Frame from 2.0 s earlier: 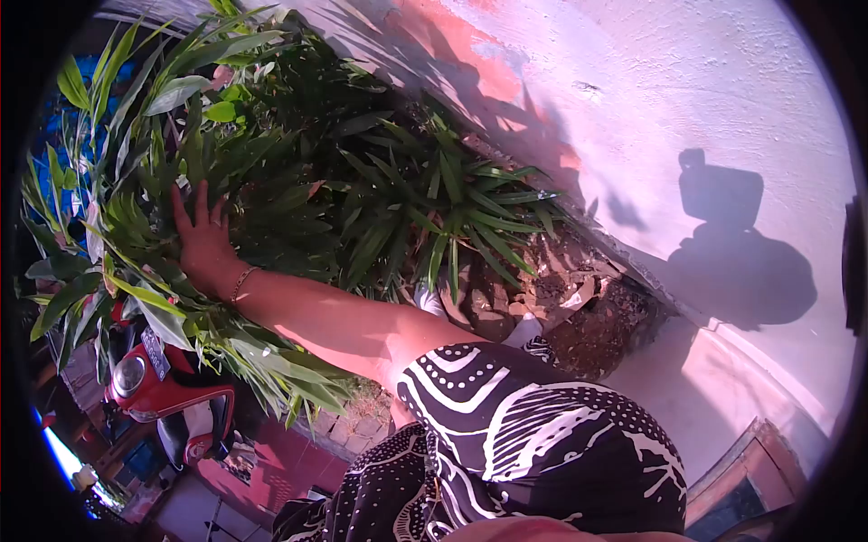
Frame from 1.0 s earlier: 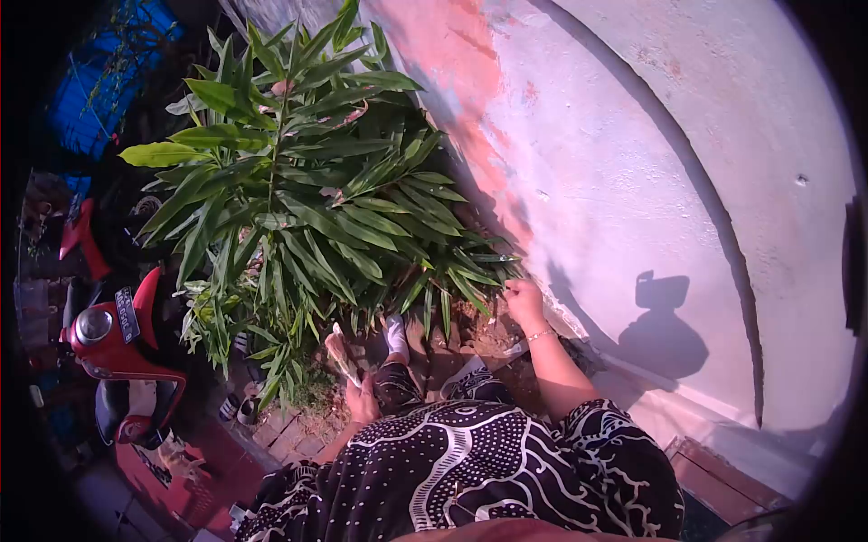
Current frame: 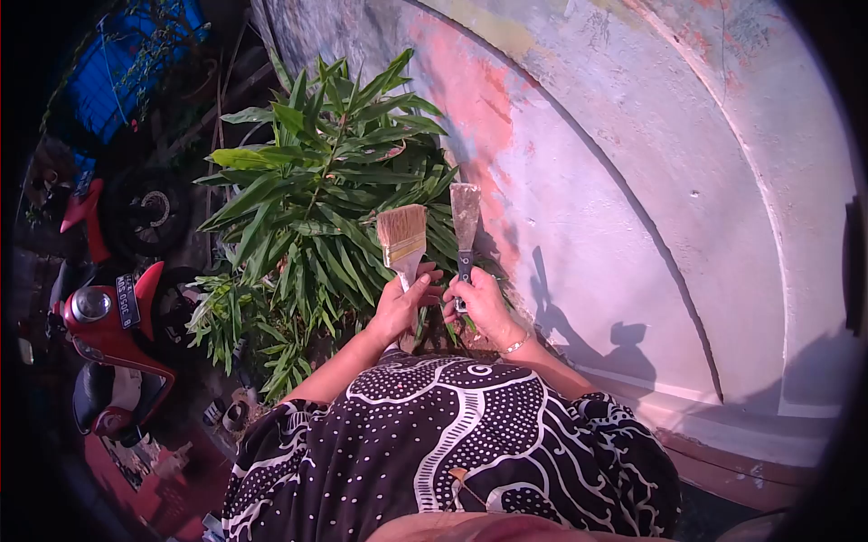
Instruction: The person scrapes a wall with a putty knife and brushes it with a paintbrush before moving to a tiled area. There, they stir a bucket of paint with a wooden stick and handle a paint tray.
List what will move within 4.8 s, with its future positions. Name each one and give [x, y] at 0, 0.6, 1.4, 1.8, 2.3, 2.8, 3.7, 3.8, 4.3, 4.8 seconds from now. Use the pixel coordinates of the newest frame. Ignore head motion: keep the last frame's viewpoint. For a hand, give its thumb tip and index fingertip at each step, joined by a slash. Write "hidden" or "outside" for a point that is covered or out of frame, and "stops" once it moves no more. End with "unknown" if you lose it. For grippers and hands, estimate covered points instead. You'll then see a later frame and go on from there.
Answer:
wide paintbrush with white handle: [403, 247] [351, 232] [263, 307] [271, 302] [263, 304] [247, 330] [255, 310] [260, 308] [278, 289] [273, 295]
metal putty knife with dark handle: [465, 237] [435, 205] [536, 150] [553, 151] [524, 116] [467, 69] [498, 124] [482, 138] [589, 136] [533, 89]
left hand: [424, 276]/[432, 266] [383, 263]/[394, 250] [293, 330]/[298, 322] [299, 328]/[304, 322] [291, 326]/[296, 319] [277, 346]/[279, 340] [281, 330]/[285, 323] [287, 330]/[290, 323] [303, 316]/[309, 310] [300, 320]/[305, 315]
right hand: [453, 288]/[450, 284] [451, 235]/[439, 248] [530, 174]/[538, 151] [544, 176]/[556, 152] [514, 136]/[524, 118] [463, 98]/[473, 81] [506, 147]/[510, 130] [494, 155]/[498, 143] [597, 180]/[604, 156] [537, 130]/[544, 96]

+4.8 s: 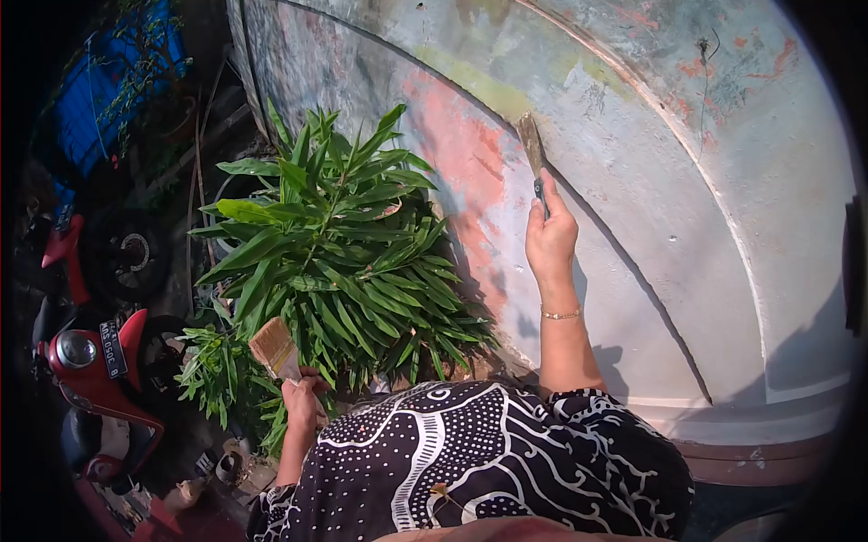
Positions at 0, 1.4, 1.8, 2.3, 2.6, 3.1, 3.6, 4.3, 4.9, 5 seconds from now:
wide paintbrush with white handle: [281, 355] [286, 346] [286, 339] [318, 322] [306, 337] [290, 338] [278, 349] [270, 371] [300, 344] [309, 334]
metal putty knife with dark handle: [536, 159] [628, 143] [606, 104] [630, 77] [661, 177] [536, 52] [486, 8] [475, 109] [556, 238] [569, 293]
left hand: [311, 378]/[315, 373] [318, 373]/[322, 367] [316, 368]/[321, 361] [348, 356]/[354, 350] [339, 367]/[345, 361] [321, 365]/[326, 360] [309, 372]/[313, 366] [300, 385]/[304, 381] [328, 367]/[333, 365] [336, 360]/[342, 357]
right hand: [539, 197]/[545, 165] [622, 197]/[631, 166] [631, 182]/[627, 142] [656, 140]/[643, 107] [679, 233]/[668, 195] [562, 79]/[549, 72] [508, 26]/[511, 31] [484, 141]/[471, 121] [558, 280]/[562, 247] [572, 327]/[582, 299]

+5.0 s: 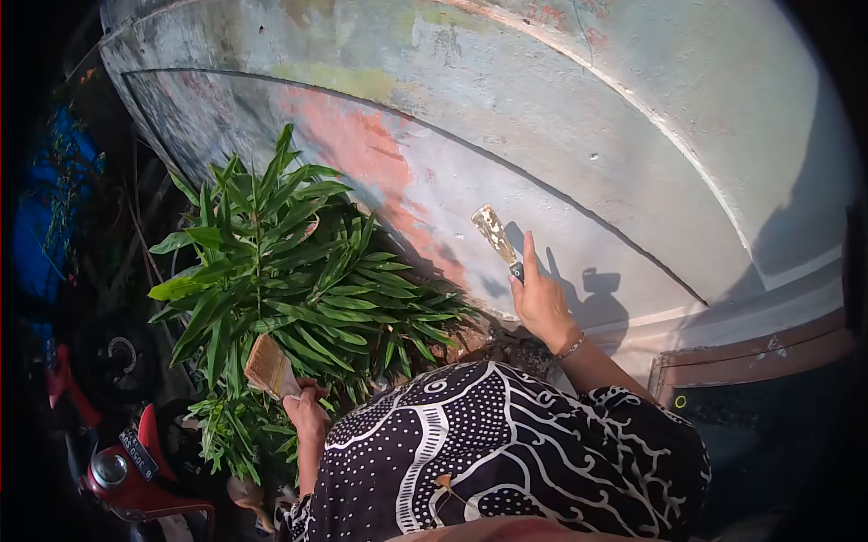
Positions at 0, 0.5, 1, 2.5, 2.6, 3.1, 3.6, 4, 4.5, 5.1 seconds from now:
wide paintbrush with white handle: [277, 374] [349, 338] [344, 365] [273, 377] [270, 371] [268, 345] [268, 347] [285, 326] [266, 344] [269, 330]
metal putty knife with dark handle: [503, 248] [639, 265] [573, 213] [325, 71] [338, 60] [556, 28] [639, 46] outside [618, 14] outside
left hand: [309, 388]/[314, 383] [379, 365]/[384, 358] [378, 390]/[377, 383] [307, 396]/[311, 388] [305, 391]/[310, 383] [300, 367]/[305, 359] [301, 367]/[305, 360] [316, 353]/[321, 346] [299, 367]/[304, 360] [301, 352]/[305, 345]
right hand: [519, 282]/[520, 250] [646, 290]/[646, 289] [584, 240]/[587, 241] [344, 120]/[342, 109] [403, 84]/[393, 52] [592, 59]/[591, 43] [665, 91]/[660, 66] [547, 28]/[539, 4] [649, 47]/[642, 34] [659, 25]/[652, 22]

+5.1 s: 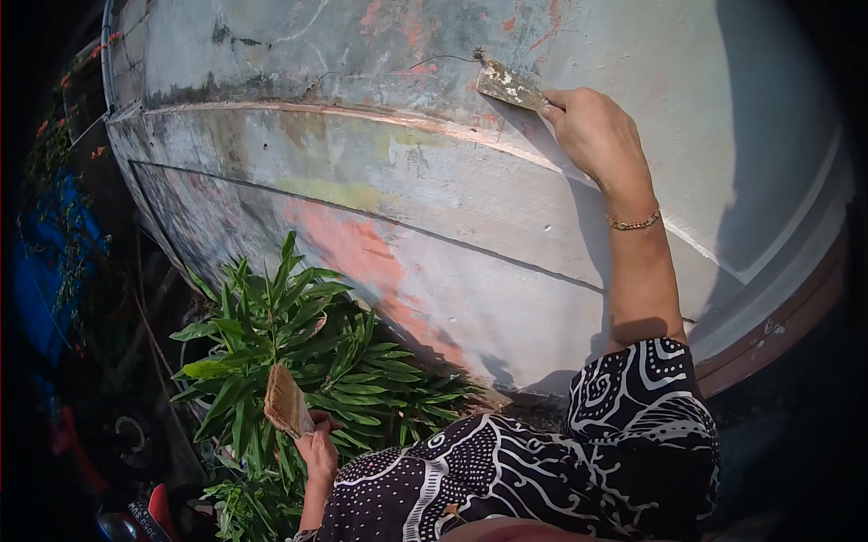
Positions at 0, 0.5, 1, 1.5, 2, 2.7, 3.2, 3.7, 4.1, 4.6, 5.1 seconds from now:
wide paintbrush with white handle: [293, 406] [283, 347] [433, 50] [490, 68] [433, 63] [488, 102] [465, 103] [438, 96] stops
metal putty knife with dark handle: [521, 92] [525, 94] [584, 262] [614, 327] [662, 278] [649, 302] [654, 259] [585, 185] [589, 168] [600, 186] [584, 129]
left hand: [323, 425]/[326, 418] [319, 366]/[324, 358] [420, 86]/[420, 58] [457, 92]/[446, 89] [458, 102]/[460, 113] [463, 127]/[461, 124] [453, 133]/[454, 127] [445, 122]/[439, 128] [438, 122]/[434, 122] stops
right hand: [563, 110]/[561, 106] [557, 106]/[555, 100] [597, 293]/[590, 284] [625, 350]/[621, 345] [657, 302]/[659, 307] [647, 323]/[649, 332] [663, 283]/[664, 273] [627, 205]/[613, 189] [631, 192]/[618, 173] [631, 206]/[622, 191] [601, 184]/[595, 150]

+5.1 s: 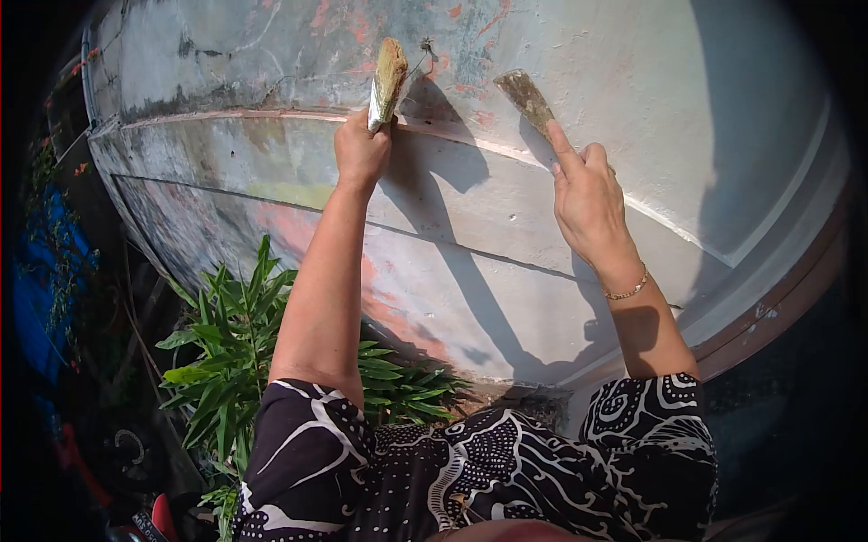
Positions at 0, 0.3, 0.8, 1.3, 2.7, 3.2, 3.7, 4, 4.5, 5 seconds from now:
wide paintbrush with white handle: [384, 91] [385, 93] [388, 94] [392, 97] stops
metal putty knife with dark handle: [536, 111] [472, 145] [472, 27] outside outside outside outside outside outside outside
right hand: [558, 168]/[549, 132] [465, 192]/[467, 157] [464, 60]/[475, 33] outside outside outside outside unknown

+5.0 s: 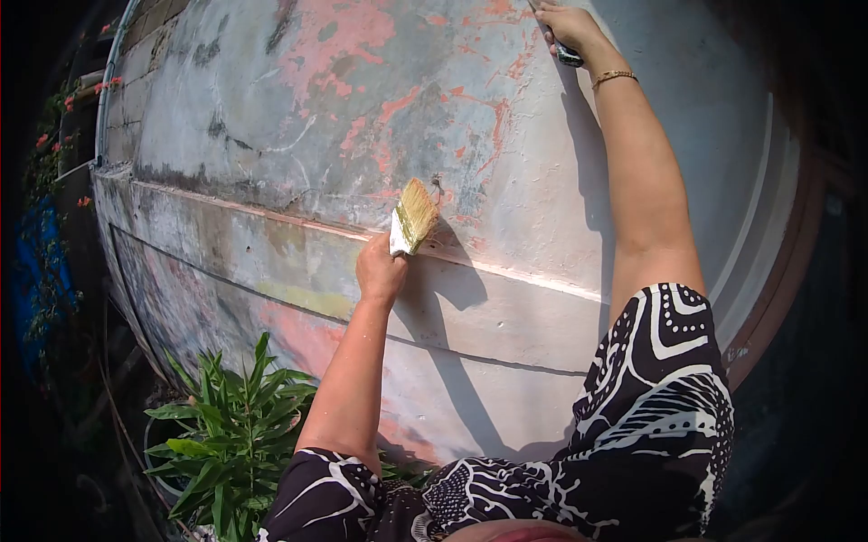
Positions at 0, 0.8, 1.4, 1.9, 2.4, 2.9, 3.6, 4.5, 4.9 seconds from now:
wide paintbrush with white handle: [410, 224] [413, 234] [417, 233] [421, 233] [422, 234] [425, 236] [430, 236] stops
metal putty knife with dark handle: [545, 18] outside outside [462, 8] [392, 29] [365, 52] [340, 109] [393, 38] hidden
right hand: [538, 15]/[536, 9] outside outside [456, 12]/[446, 8] [404, 42]/[396, 35] [376, 55]/[367, 48] [354, 121]/[340, 115] [410, 42]/[391, 37] [336, 85]/[327, 83]

